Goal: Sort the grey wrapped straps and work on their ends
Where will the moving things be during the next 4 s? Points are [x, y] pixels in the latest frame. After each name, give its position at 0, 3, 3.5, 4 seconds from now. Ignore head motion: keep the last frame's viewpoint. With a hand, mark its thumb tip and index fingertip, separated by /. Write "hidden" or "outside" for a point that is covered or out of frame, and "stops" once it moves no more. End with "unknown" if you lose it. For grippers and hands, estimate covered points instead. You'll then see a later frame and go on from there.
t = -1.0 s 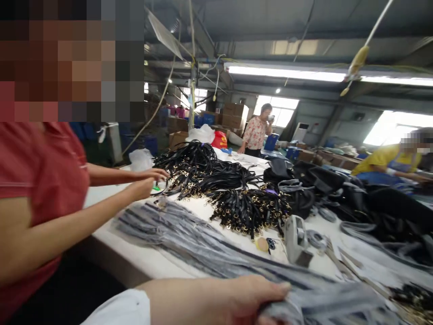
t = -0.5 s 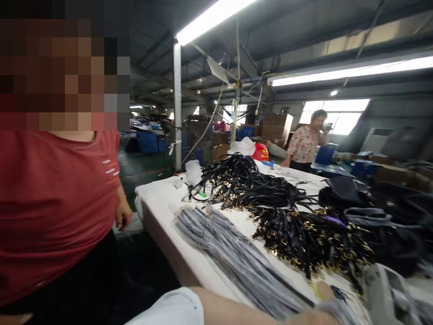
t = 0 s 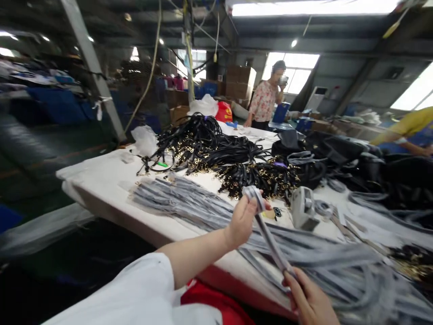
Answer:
grey wrapped strap: [256, 204] [314, 297] outside hidden
right hand: [287, 280]/[283, 275] [328, 316]/[309, 287] outside/[337, 305] unknown

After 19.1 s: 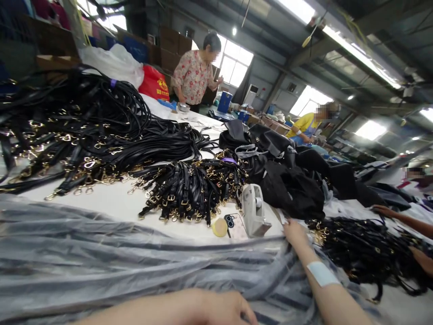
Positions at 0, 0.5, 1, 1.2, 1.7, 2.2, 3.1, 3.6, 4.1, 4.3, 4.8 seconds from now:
grey wrapped strap: hidden hidden hidden outside outside [242, 306] outside outside outside outside outside
white paper strip: [283, 219] [280, 217] [278, 216] [283, 220] [283, 258] [281, 308] hidden hidden outside outside [272, 315]
left hand: outside outside outside outside [278, 314]/[263, 312] [256, 268]/[248, 268] [274, 324]/outside outside outside outside outside
right hand: [282, 224]/[286, 224] [280, 224]/[283, 223] [279, 224]/[283, 223] [289, 229]/[295, 230] [295, 276]/[291, 270] outside/[289, 314] outside outside outside/[290, 324] outside outside

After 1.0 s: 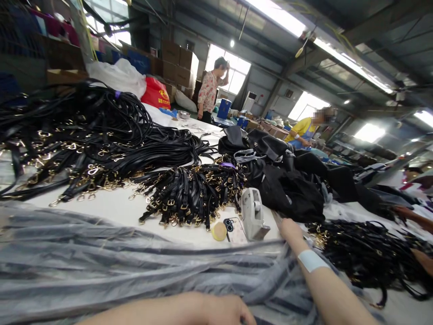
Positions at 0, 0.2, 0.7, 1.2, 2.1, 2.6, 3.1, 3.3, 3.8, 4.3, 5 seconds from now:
grey wrapped strap: hidden outside outside [241, 308] outside outside outside outside outside outside outside
white paper strip: [278, 219] [283, 223] [283, 261] [280, 310] hidden hidden outside outside [270, 315] outside outside
left hand: outside outside [275, 314]/[262, 314] [254, 270]/[247, 270] outside outside outside outside outside outside outside
right hand: [279, 227]/[283, 226] [290, 232]/[295, 233] [295, 279]/[291, 273] outside/[289, 317] outside outside outside outside outside outside outside

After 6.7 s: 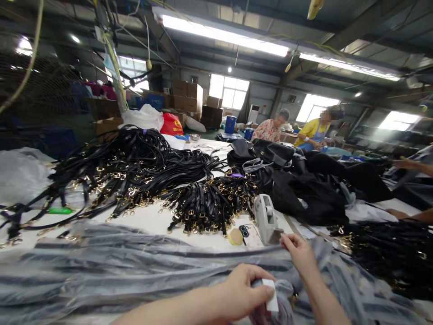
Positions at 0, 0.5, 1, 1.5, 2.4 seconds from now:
grey wrapped strap: [272, 305] [283, 280] [280, 288] [279, 290] [303, 318]
white paper strip: [270, 294] [279, 268] [283, 274] [282, 272] hidden
left hand: [279, 297]/[278, 289] [284, 266]/[284, 254] [287, 274]/[289, 263] [288, 274]/[289, 267] [302, 323]/[313, 307]
right hand: [282, 235]/[282, 242] [293, 245]/[295, 254] [295, 294]/[296, 306] [288, 301]/[281, 296] [316, 313]/outside

